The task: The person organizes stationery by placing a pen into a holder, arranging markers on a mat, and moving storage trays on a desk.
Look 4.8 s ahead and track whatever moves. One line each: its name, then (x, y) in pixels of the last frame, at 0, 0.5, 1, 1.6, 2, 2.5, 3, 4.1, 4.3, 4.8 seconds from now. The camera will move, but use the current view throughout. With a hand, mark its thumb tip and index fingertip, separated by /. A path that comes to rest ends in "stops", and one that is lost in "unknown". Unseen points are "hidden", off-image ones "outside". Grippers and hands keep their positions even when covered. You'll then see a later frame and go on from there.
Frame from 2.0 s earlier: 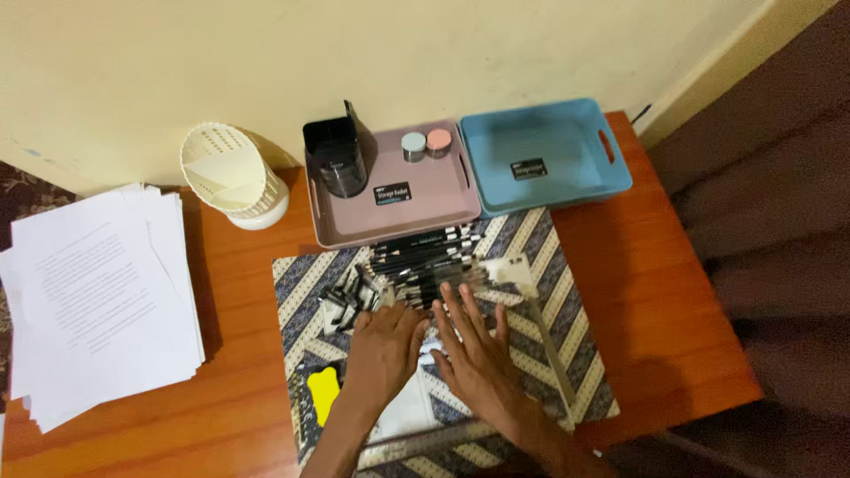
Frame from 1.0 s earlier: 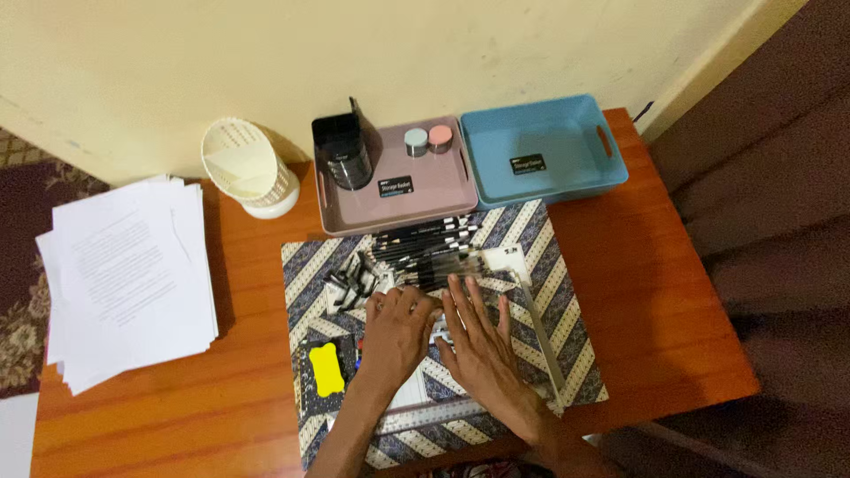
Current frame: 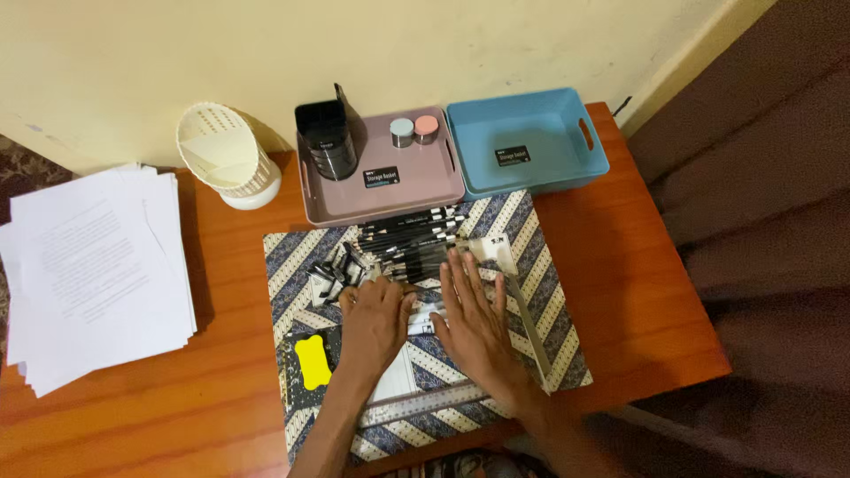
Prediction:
right hand: (434, 317)/(448, 265) (426, 328)/(431, 275) (430, 324)/(443, 272) (435, 323)/(447, 274) (428, 328)/(441, 274) (427, 331)/(435, 277) (438, 323)/(451, 272) (428, 336)/(435, 283) (433, 330)/(438, 279) (430, 337)/(439, 285)

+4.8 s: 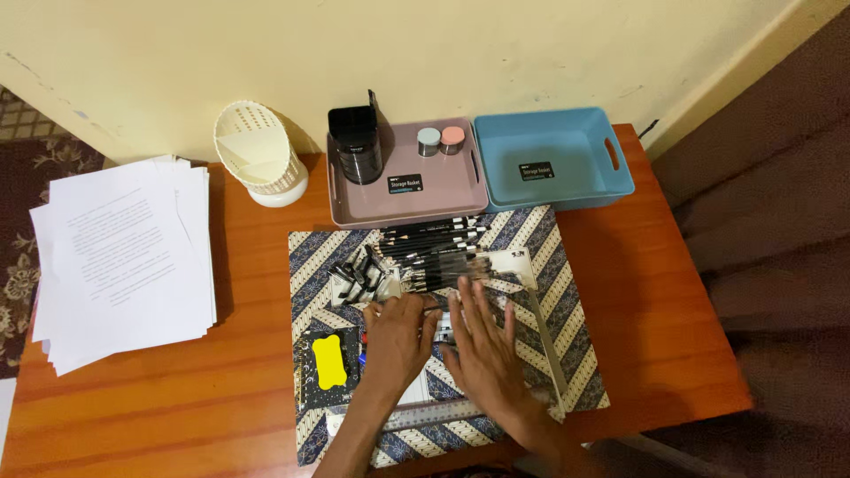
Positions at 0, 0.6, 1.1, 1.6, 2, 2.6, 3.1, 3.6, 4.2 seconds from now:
right hand: (443, 343)/(456, 291) (451, 338)/(462, 289) (450, 342)/(460, 291) (440, 347)/(450, 294) (441, 347)/(451, 295) (442, 345)/(451, 293) (451, 336)/(466, 287) (450, 336)/(468, 286) (457, 323)/(462, 291)

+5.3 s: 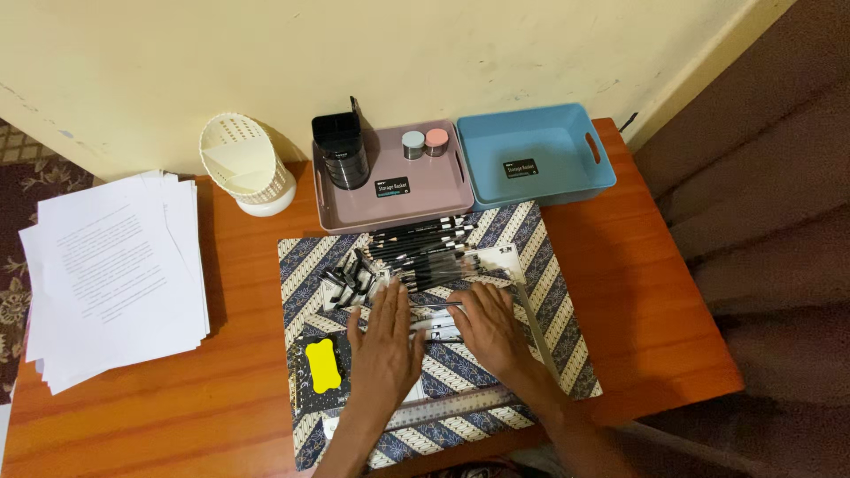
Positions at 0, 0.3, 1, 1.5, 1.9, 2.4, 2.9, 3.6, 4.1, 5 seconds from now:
thin black paintbrush: (430, 307) (448, 299) (440, 309) stops
left hand: (420, 330)/(401, 288) (451, 345)/(440, 297) (445, 341)/(427, 295) (440, 343)/(424, 298) (436, 339)/(417, 298) (443, 344)/(430, 301) (444, 347)/(430, 302) (434, 340)/(414, 296) (446, 346)/(432, 300) (444, 346)/(425, 300)
right hand: (451, 311)/(457, 299) (452, 310)/(450, 305) (448, 316)/(448, 308) (447, 321)/(452, 309) (451, 317)/(446, 305) stops

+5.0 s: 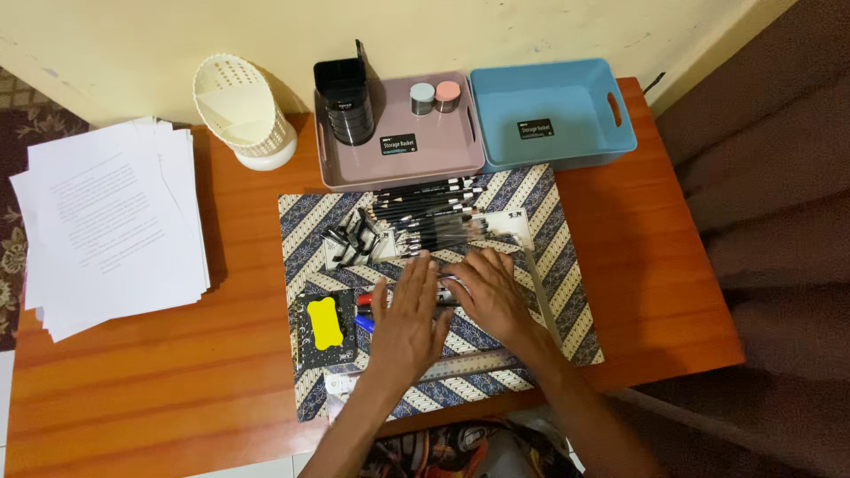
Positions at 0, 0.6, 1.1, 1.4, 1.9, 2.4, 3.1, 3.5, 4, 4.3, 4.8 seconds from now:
thin black paintbrush: (442, 276) (437, 276) (439, 275) (434, 272) (435, 273) (426, 254) (344, 47) (350, 55) (344, 46) stops
thin black paintbrush: hidden hidden hidden hidden hidden hidden (426, 282) (426, 282) (426, 282) (426, 282) (442, 301)
left hand: (447, 309)/(429, 262) (436, 302)/(418, 258) (437, 303)/(420, 261) (424, 298)/(405, 255) (429, 294)/(408, 253) (423, 257)/(424, 245) (338, 45)/(329, 32) (342, 51)/(334, 44) (338, 64)/(321, 39) (372, 168)/(362, 149) (413, 305)/(414, 292)
right hand: (445, 286)/(449, 271) (449, 281)/(449, 272) (453, 282)/(455, 270) (457, 278)/(456, 267) (465, 269)/(464, 264) (427, 271)/(422, 263) (347, 53)/(345, 43) (352, 64)/(351, 55) (370, 100)/(379, 92) (442, 268)/(447, 257) (469, 314)/(470, 304)

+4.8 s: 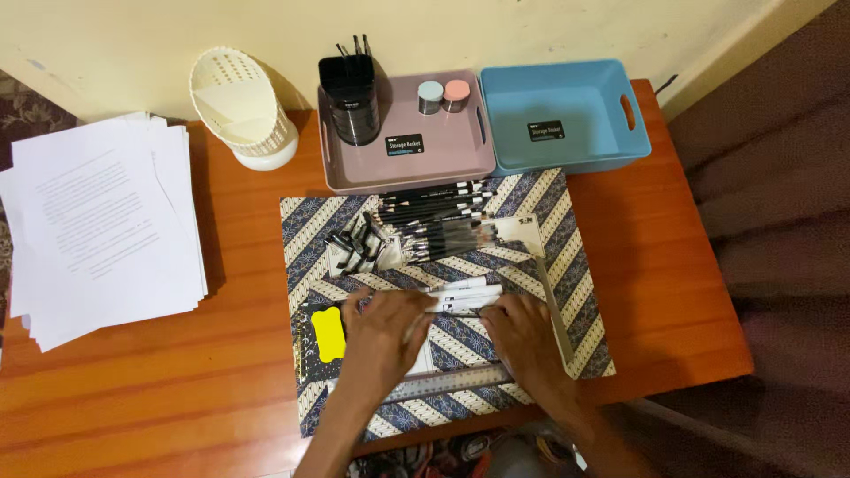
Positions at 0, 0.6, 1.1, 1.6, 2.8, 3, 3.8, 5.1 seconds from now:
left hand: (431, 321)/(433, 307) (435, 330)/(443, 314) (430, 319)/(437, 308) (441, 318)/(436, 308) (448, 316)/(442, 310) stops
right hand: (485, 328)/(485, 317) (461, 321)/(459, 297) (462, 330)/(458, 289) (466, 324)/(478, 278) (455, 337)/(467, 285) (452, 339)/(457, 288) (455, 335)/(472, 284) (449, 340)/(459, 286)

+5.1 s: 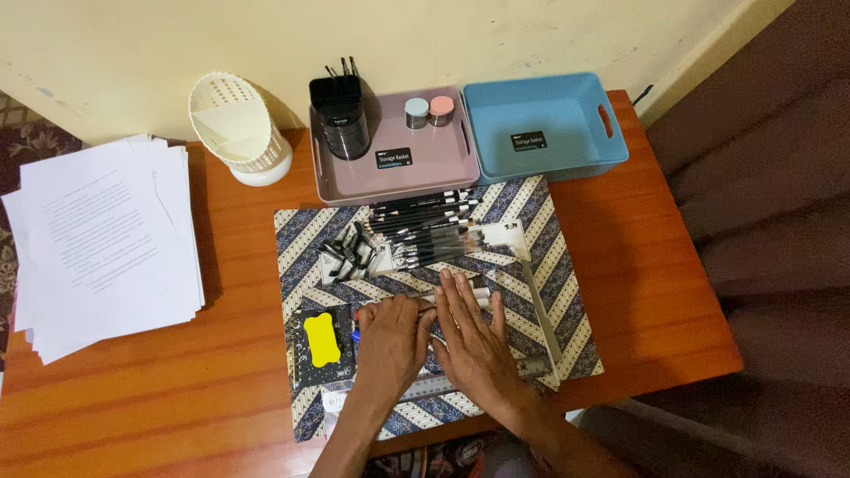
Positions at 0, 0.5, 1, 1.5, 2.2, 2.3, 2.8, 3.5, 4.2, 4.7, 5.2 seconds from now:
thin black paintbrush: (432, 309) (433, 309) (430, 312) (436, 307) (434, 310) (437, 310) (436, 308) (440, 309) (440, 311) (450, 297) (443, 306)
left hand: (434, 314)/(427, 308) (433, 317)/(427, 309) (432, 316)/(425, 310) (433, 317)/(426, 308) (432, 319)/(425, 314) (434, 318)/(425, 315) (433, 317)/(429, 306) (430, 317)/(423, 316) (434, 316)/(425, 314) (441, 348)/(438, 292) (435, 335)/(417, 289)
right hand: (433, 341)/(440, 287) (445, 336)/(454, 285) (433, 345)/(439, 291) (448, 334)/(458, 284) (439, 345)/(443, 294) (443, 340)/(448, 290) (439, 340)/(448, 288) (456, 330)/(471, 280) (452, 324)/(452, 298) (461, 314)/(449, 299) (451, 314)/(457, 299)

